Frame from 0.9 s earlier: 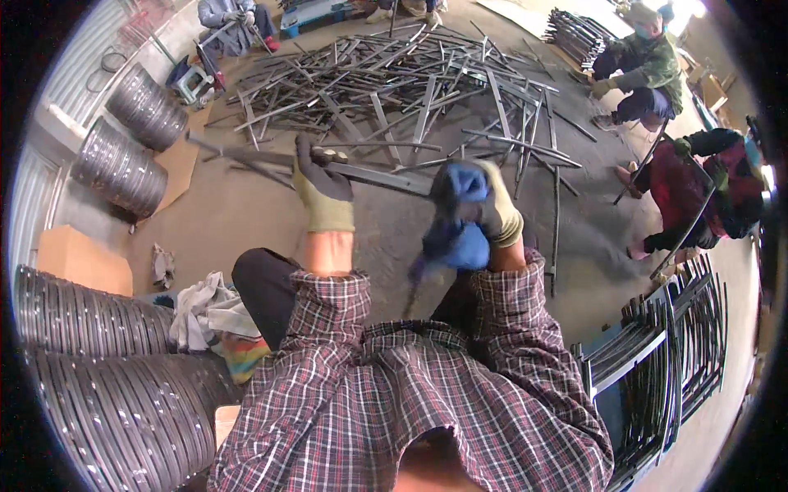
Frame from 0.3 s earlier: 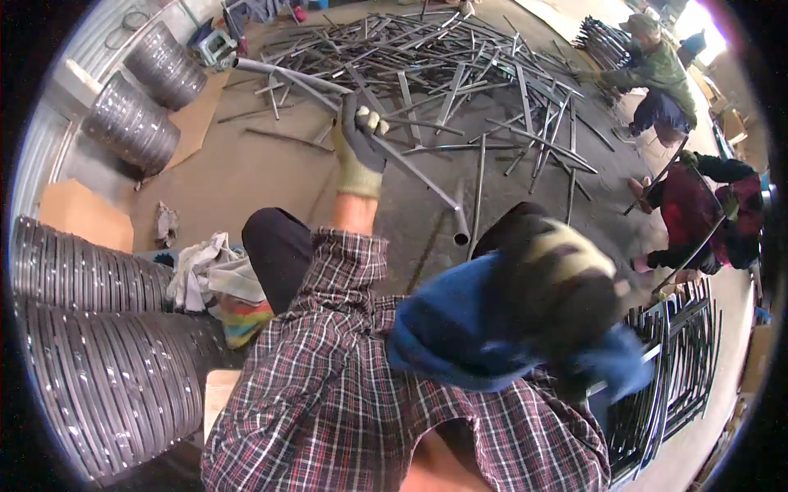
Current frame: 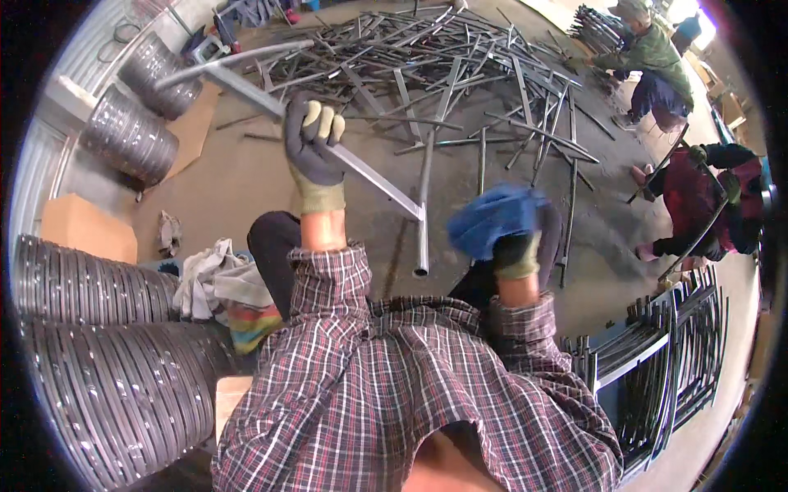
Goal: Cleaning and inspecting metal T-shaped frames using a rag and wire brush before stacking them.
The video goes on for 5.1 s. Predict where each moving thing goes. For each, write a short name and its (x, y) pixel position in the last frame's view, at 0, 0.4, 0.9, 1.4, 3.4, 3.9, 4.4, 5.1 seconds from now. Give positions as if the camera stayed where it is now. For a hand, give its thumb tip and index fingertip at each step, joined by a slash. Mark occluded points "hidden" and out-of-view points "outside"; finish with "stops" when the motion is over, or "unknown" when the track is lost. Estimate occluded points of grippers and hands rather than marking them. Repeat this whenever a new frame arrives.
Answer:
gray metal frame with flat crossbar and curved tubes: (320, 143) (335, 140) (290, 166) (294, 202) (280, 203) (249, 217) (351, 202) (254, 218)
blue rag: (495, 219) (432, 192) (422, 182) (411, 180) (433, 238) (652, 194) (319, 39) (572, 19)
left hand: (292, 105)/(297, 129) (371, 139)/(385, 160) (363, 154)/(360, 172) (359, 179)/(369, 203) (299, 199)/(315, 222) (253, 212)/(264, 237) (361, 247)/(381, 242) (267, 225)/(281, 239)
right hand: (533, 197)/(500, 187) (444, 176)/(441, 179) (422, 181)/(432, 165) (418, 187)/(414, 175) (451, 230)/(441, 223) (662, 191)/(659, 176) (386, 70)/(328, 30) (558, 27)/(565, 1)

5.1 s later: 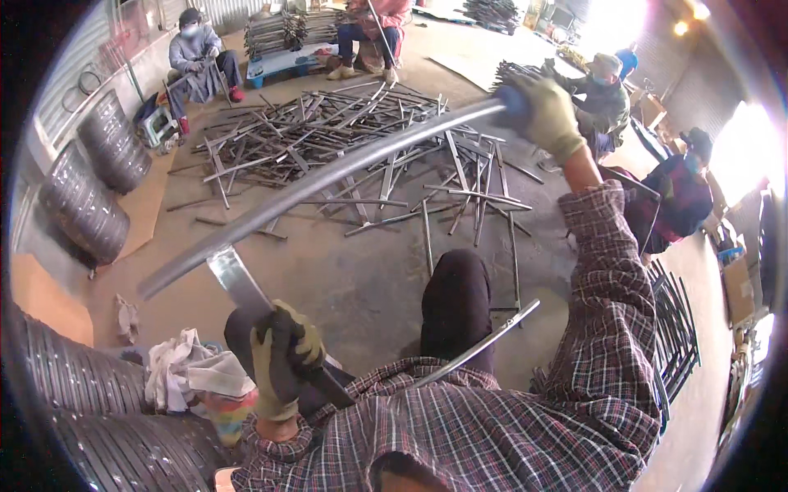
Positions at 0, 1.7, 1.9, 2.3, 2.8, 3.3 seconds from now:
gray metal frame with flat crossbar and curved tubes: (264, 312) (292, 299) (300, 296) (286, 313) (282, 301) (287, 306)
blue rag: (512, 107) (533, 126) (576, 117) (280, 219) (497, 115) (506, 135)
left hand: (279, 319)/(291, 331) (291, 297)/(311, 299) (296, 298)/(318, 305) (278, 309)/(307, 307) (288, 301)/(307, 307) (281, 292)/(303, 299)
right hand: (501, 116)/(507, 92) (541, 111)/(535, 105) (558, 95)/(551, 92) (286, 220)/(265, 206) (495, 110)/(494, 96) (501, 138)/(499, 123)

